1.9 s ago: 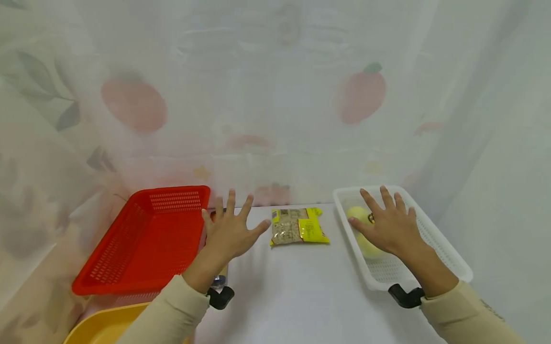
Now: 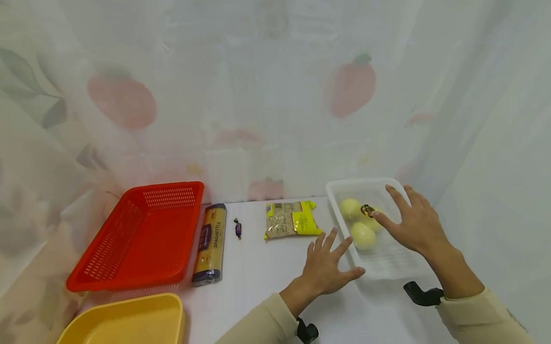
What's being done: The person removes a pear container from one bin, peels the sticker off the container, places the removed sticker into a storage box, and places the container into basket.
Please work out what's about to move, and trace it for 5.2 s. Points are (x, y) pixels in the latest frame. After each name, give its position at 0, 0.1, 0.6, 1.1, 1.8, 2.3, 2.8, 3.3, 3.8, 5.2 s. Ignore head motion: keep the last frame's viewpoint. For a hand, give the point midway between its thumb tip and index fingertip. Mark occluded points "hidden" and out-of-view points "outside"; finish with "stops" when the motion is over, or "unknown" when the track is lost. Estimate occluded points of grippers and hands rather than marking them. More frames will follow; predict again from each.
left hand: (353, 253) (357, 255) (364, 260) (362, 262) (366, 264) stops
right hand: (377, 201) (378, 201) (386, 196) (393, 192) (399, 190) (396, 193) (389, 204) (386, 214) (384, 217) (386, 218)

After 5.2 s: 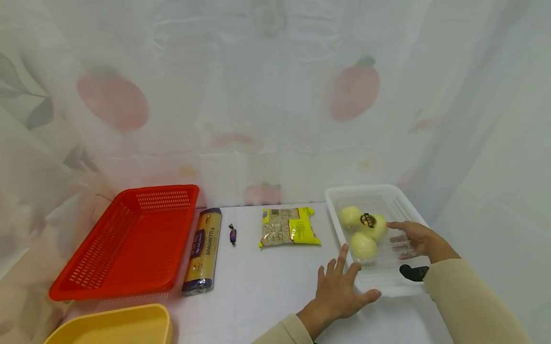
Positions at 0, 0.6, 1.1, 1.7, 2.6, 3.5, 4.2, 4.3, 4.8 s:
clear plastic container of pears: (374, 231) (376, 227) (380, 218) (379, 213) (348, 215) (305, 235) (282, 262) (280, 267) (276, 282)
round dark fruit label sticker: (368, 220) (372, 216) (377, 209) (374, 204) (343, 205) (302, 223) (278, 252) (276, 257) (273, 271)
left hand: (366, 280) (365, 280) (363, 277) (336, 223) (313, 212) (274, 231) (248, 261) (247, 267) (244, 280)
right hand: (387, 228) (390, 223) (397, 218) (396, 212) (366, 217) (328, 237) (302, 265) (300, 269) (296, 285)

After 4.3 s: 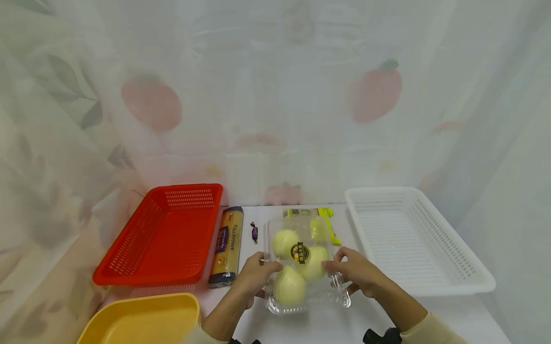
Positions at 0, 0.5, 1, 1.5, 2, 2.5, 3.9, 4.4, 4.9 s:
clear plastic container of pears: (304, 263) (299, 278) (297, 287) stops
round dark fruit label sticker: (300, 253) (296, 267) (294, 276) stops
left hand: (271, 262) (268, 274) (266, 284) (263, 288) (262, 288) stops
right hand: (323, 266) (319, 281) (317, 291) (315, 295) (313, 293) (313, 290) (303, 260) (290, 262) (287, 266)

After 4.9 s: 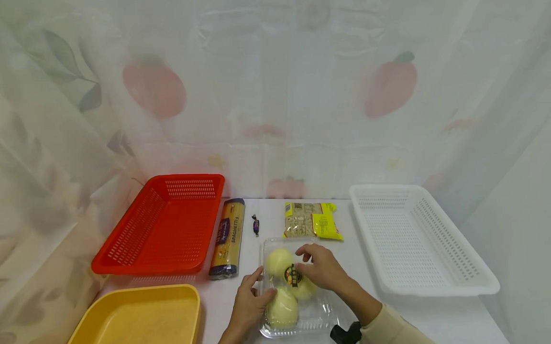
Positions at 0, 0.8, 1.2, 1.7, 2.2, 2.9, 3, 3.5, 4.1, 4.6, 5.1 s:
round dark fruit label sticker: (294, 275) (293, 276) (293, 276) (293, 276) (293, 275) (293, 269) (294, 268) (294, 264) (290, 261) stops
left hand: (262, 279) (262, 279) (262, 280) (262, 279) (262, 280) (262, 280) (262, 279) (262, 279) (262, 279) (254, 281) (234, 285)

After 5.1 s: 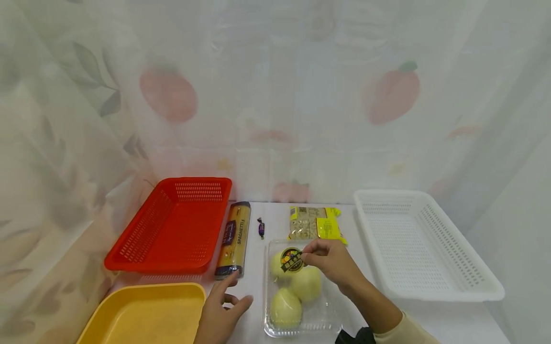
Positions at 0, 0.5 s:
left hand: (239, 284) (207, 293)

